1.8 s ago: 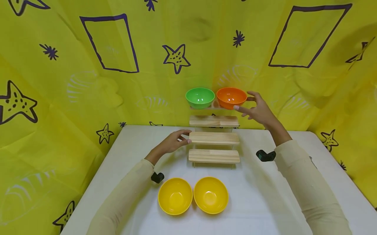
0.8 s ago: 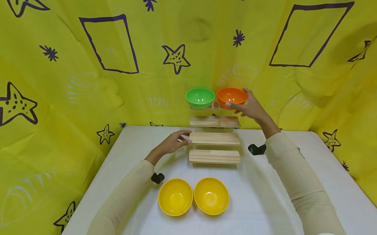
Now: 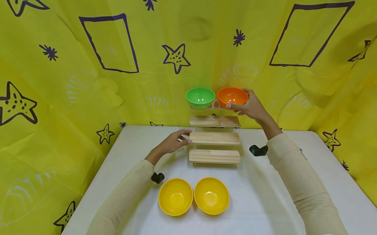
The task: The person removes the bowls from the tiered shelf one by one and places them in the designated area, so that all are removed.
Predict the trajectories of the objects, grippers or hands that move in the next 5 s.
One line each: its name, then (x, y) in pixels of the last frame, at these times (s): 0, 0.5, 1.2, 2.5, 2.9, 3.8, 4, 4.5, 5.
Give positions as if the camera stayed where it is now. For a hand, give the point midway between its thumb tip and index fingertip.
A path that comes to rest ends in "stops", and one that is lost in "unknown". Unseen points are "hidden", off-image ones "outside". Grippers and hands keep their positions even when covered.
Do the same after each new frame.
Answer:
orange bowl: (233, 98) (234, 100) (236, 105) (239, 120) (240, 126) (246, 141) (247, 146) (247, 155) (247, 166)
right hand: (239, 96) (241, 98) (244, 105) (246, 121) (247, 126) (252, 142) (252, 146) (254, 155) (254, 167)

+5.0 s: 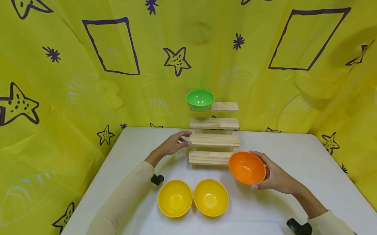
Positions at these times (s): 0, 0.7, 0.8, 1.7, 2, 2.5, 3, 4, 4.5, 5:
orange bowl: (247, 168) (249, 182) (249, 185) (248, 196) stops
right hand: (254, 169) (256, 183) (255, 185) (255, 195) (255, 197) (255, 197) (259, 192) (241, 132) (225, 113) (215, 102)

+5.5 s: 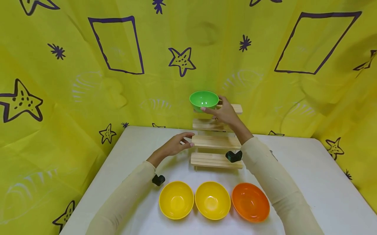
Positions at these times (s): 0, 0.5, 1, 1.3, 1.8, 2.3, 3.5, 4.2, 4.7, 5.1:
green bowl: (204, 101) (204, 101) (204, 101) (204, 100) (204, 100) (207, 102) (217, 109) (224, 119) (231, 126) (237, 134)
right hand: (213, 101) (210, 100) (211, 98) (211, 98) (211, 99) (213, 101) (225, 109) (232, 119) (239, 126) (246, 134)

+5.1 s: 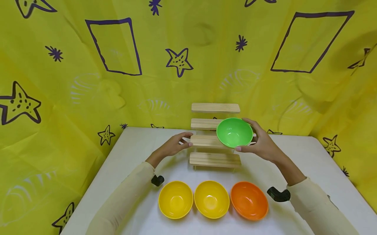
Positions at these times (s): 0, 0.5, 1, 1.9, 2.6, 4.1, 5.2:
green bowl: (234, 133) (241, 142) (247, 153) (261, 166) (272, 175) (286, 194) (285, 198)
right hand: (243, 133) (249, 143) (255, 153) (270, 167) (280, 175) (295, 193) (293, 197)

